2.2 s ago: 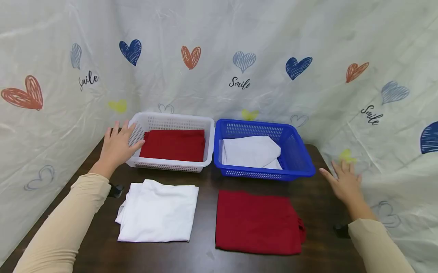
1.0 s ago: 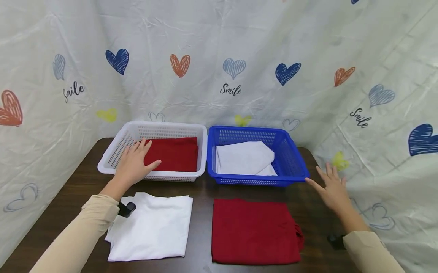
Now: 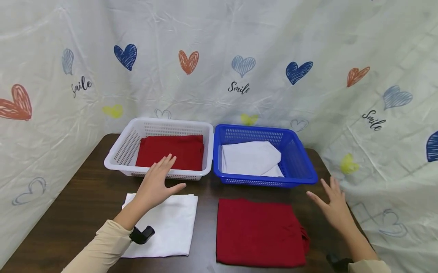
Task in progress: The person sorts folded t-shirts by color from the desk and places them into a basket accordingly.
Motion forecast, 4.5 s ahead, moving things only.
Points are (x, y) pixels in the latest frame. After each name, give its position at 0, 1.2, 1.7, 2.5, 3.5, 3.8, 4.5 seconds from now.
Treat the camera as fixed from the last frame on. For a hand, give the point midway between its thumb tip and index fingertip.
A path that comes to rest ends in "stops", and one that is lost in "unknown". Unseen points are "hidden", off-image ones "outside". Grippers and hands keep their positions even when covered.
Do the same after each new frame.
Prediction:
left hand: (185, 172) (212, 196) (218, 203) (222, 212) (228, 219) (229, 217) (233, 221)
right hand: (323, 186) (307, 209) (305, 212) (307, 219) (297, 237) (296, 238) (296, 232)

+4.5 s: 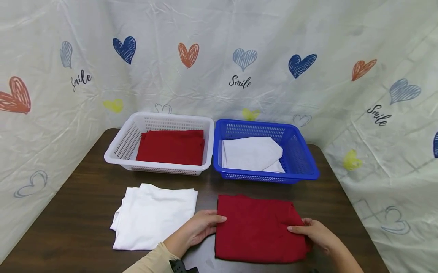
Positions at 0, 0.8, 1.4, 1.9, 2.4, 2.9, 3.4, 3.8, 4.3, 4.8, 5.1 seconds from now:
folded red t-shirt: (261, 228) (260, 229) (260, 228) (260, 229) (260, 229) (257, 221) (253, 212) (245, 210) (238, 201) (231, 188) (226, 182)
left hand: (232, 216) (236, 217) (237, 215) (236, 216) (236, 217) (232, 207) (226, 198) (217, 194) (209, 183) (203, 172) (197, 167)
right hand: (296, 229) (292, 228) (293, 228) (293, 228) (293, 227) (293, 219) (291, 211) (286, 210) (280, 201) (273, 188) (267, 182)

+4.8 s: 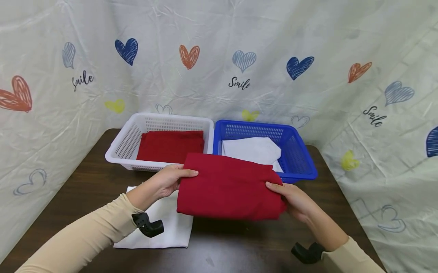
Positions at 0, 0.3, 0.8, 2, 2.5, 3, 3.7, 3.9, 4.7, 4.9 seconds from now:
folded red t-shirt: (231, 187) (226, 181) (215, 171) (201, 148) (195, 139) (186, 133) (176, 123) (174, 123) (165, 122) (163, 125)
left hand: (203, 171) (198, 166) (188, 157) (176, 132) (171, 124) (165, 116) (156, 108) (154, 107) (143, 108) (143, 112)
right hand: (272, 186) (266, 181) (254, 169) (242, 146) (235, 137) (226, 131) (215, 122) (212, 120) (199, 120) (198, 122)

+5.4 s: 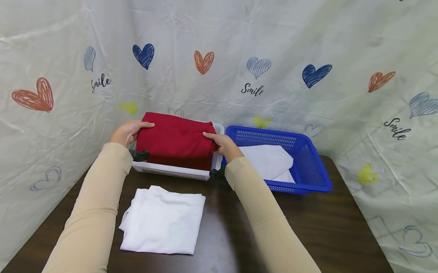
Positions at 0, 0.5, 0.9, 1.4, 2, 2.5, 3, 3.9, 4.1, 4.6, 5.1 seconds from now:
folded red t-shirt: (176, 136) (175, 143) (173, 145) (172, 147) (172, 149) stops
left hand: (158, 123) (159, 131) (156, 135) (157, 137) (157, 139) (153, 138) (149, 138) (147, 139) (148, 141) (139, 149) (132, 161)
right hand: (210, 135) (209, 139) (204, 142) (203, 146) (203, 147) (208, 146) (213, 147) (221, 153) (223, 156) (222, 161) (222, 172)

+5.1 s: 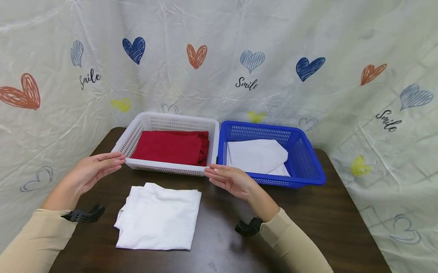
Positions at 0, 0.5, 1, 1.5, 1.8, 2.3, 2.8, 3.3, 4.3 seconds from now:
left hand: (125, 159) (119, 171) (123, 181) (125, 187) (125, 192) (125, 198) (128, 202) (131, 205) (137, 207)
right hand: (217, 168) (217, 183) (219, 189) (214, 196) (212, 201) (209, 207) (207, 209) (205, 209) (200, 208)

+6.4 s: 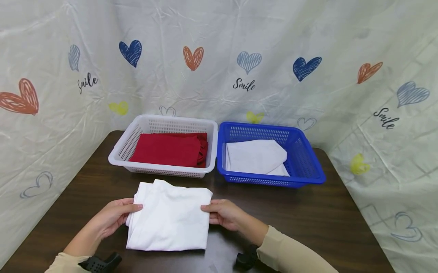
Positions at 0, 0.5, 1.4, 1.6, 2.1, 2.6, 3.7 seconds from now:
folded white t-shirt: (170, 216) (179, 202) (202, 180) (208, 174) (218, 160) (228, 149) (247, 136)
left hand: (149, 204) (156, 188) (178, 165) (182, 158) (193, 145) (204, 136) (224, 126)
right hand: (205, 207) (217, 194) (239, 172) (245, 167) (254, 153) (263, 142) (281, 130)

